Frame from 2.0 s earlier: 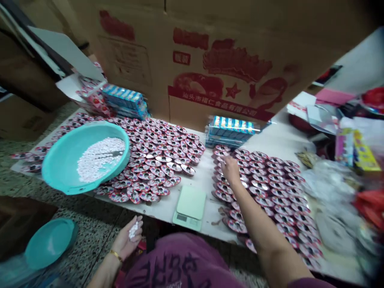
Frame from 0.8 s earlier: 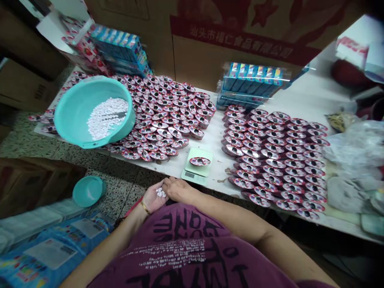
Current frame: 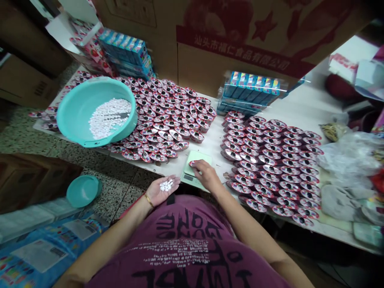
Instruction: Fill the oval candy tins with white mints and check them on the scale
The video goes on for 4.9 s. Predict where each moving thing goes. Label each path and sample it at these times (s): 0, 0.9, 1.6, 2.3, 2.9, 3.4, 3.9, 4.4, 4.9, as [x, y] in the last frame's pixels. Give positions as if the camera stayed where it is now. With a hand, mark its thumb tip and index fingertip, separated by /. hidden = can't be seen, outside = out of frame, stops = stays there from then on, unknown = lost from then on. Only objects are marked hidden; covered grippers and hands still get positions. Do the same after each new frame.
oval pink candy tin: [194, 165] [199, 165] [197, 164] [198, 165] [203, 148] [238, 173] [249, 183] stops
handful of white mints: [166, 186] [162, 195] [175, 176] [161, 182] [158, 181] [161, 183] [178, 182] [196, 181] [184, 190]
left hand: [169, 179]/[174, 177] [166, 186]/[169, 185] [177, 170]/[184, 168] [164, 178]/[168, 172] [161, 176]/[164, 171] [167, 176]/[169, 172] unknown
right hand: [192, 171]/[188, 169] [170, 194]/[169, 195] [205, 166]/[200, 163] [210, 168]/[211, 158] [206, 154]/[205, 146] [235, 172]/[233, 168] [244, 191]/[242, 191] [216, 179]/[215, 176] [191, 194]/[189, 192]

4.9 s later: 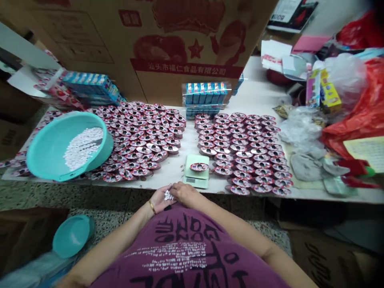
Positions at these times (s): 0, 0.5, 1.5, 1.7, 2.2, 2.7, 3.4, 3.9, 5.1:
oval pink candy tin: [199, 167] [199, 167] [195, 167] [201, 169] [190, 177] [195, 169] [195, 169] [198, 165] [197, 166]
handful of white mints: [168, 195] [160, 199] [66, 149] hidden hidden hidden hidden hidden hidden
left hand: [173, 186]/[176, 188] [165, 190]/[168, 190] [50, 139]/[68, 140] [81, 136]/[84, 139] [191, 179]/[190, 172] [194, 177]/[191, 167] [195, 173]/[192, 166] [195, 170]/[195, 163] [181, 173]/[180, 169]
right hand: [175, 197]/[173, 196] [165, 200]/[164, 199] [197, 169]/[194, 161] [204, 164]/[202, 158] [196, 163]/[193, 168] [200, 162]/[199, 165] [205, 165]/[206, 162] [214, 156]/[214, 158] [201, 170]/[197, 161]

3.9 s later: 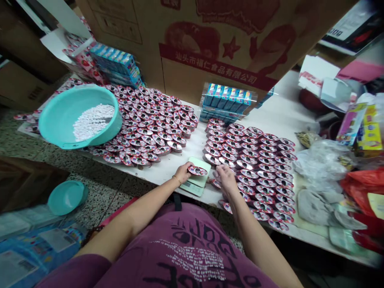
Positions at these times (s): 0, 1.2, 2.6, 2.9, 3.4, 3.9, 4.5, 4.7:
oval pink candy tin: [197, 171] [196, 171] [194, 167] [192, 171] [197, 172] [191, 169] [214, 176] hidden
left hand: [193, 175]/[194, 167] [178, 175]/[178, 171] [185, 169]/[185, 170] [177, 172]/[181, 175] [157, 172]/[158, 168] [137, 185]/[138, 180] [146, 184]/[148, 178] [161, 180]/[163, 174]
right hand: [216, 167]/[216, 170] [199, 177]/[198, 166] [196, 172]/[197, 174] [187, 175]/[186, 173] [205, 173]/[208, 164] [191, 173]/[190, 166] [208, 180]/[207, 175] [221, 190]/[220, 188]

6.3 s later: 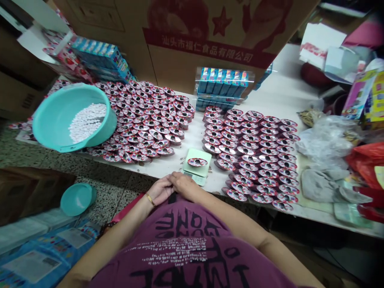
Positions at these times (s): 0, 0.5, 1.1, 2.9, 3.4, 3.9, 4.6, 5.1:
left hand: [175, 184]/[177, 177] [196, 164]/[198, 162] [200, 164]/[203, 164] [94, 125]/[85, 120] unknown
right hand: [174, 184]/[171, 184] [201, 163]/[197, 162] [214, 170]/[210, 168] [222, 181]/[221, 178] [212, 197]/[211, 194] [213, 197]/[212, 194] [177, 187]/[178, 187] [200, 168]/[197, 160]

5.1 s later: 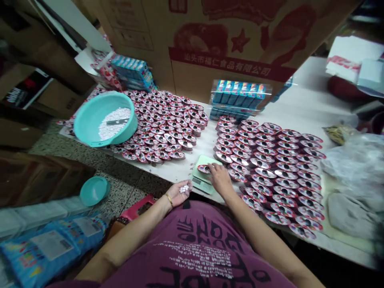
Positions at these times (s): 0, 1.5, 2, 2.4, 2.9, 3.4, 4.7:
handful of white mints: [184, 190] [183, 180] [175, 194] [178, 193] hidden hidden [182, 174]
left hand: [187, 182]/[189, 181] [185, 175]/[189, 173] [181, 188]/[182, 189] [184, 184]/[185, 186] [203, 175]/[202, 176] [205, 176]/[200, 178] [185, 166]/[186, 168]
right hand: [208, 175]/[207, 166] [194, 181]/[192, 177] [180, 197]/[179, 197] [183, 190]/[180, 186] [212, 165]/[210, 162] [219, 165]/[210, 167] [193, 168]/[188, 164]

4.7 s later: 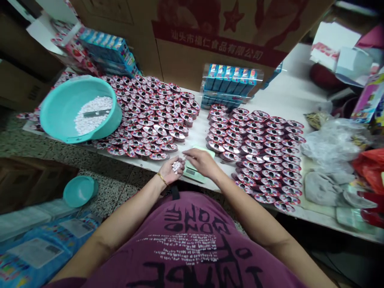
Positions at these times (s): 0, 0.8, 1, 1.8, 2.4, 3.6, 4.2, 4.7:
oval pink candy tin: [195, 158] [198, 160] [202, 160] [191, 168] [199, 158] [202, 159] stops
handful of white mints: [176, 166] [173, 173] [175, 174] [183, 171] [189, 169] hidden hidden hidden
left hand: [179, 158]/[180, 160] [175, 163]/[176, 168] [180, 166]/[183, 168] [189, 168]/[183, 173] [195, 161]/[195, 163] [172, 182]/[175, 181] [175, 180]/[177, 181] unknown
right hand: [188, 159]/[183, 156] [198, 163]/[197, 151] [202, 157]/[202, 149] [204, 157]/[197, 162] [220, 150]/[213, 154] [159, 181]/[159, 184] [174, 182]/[170, 180] unknown

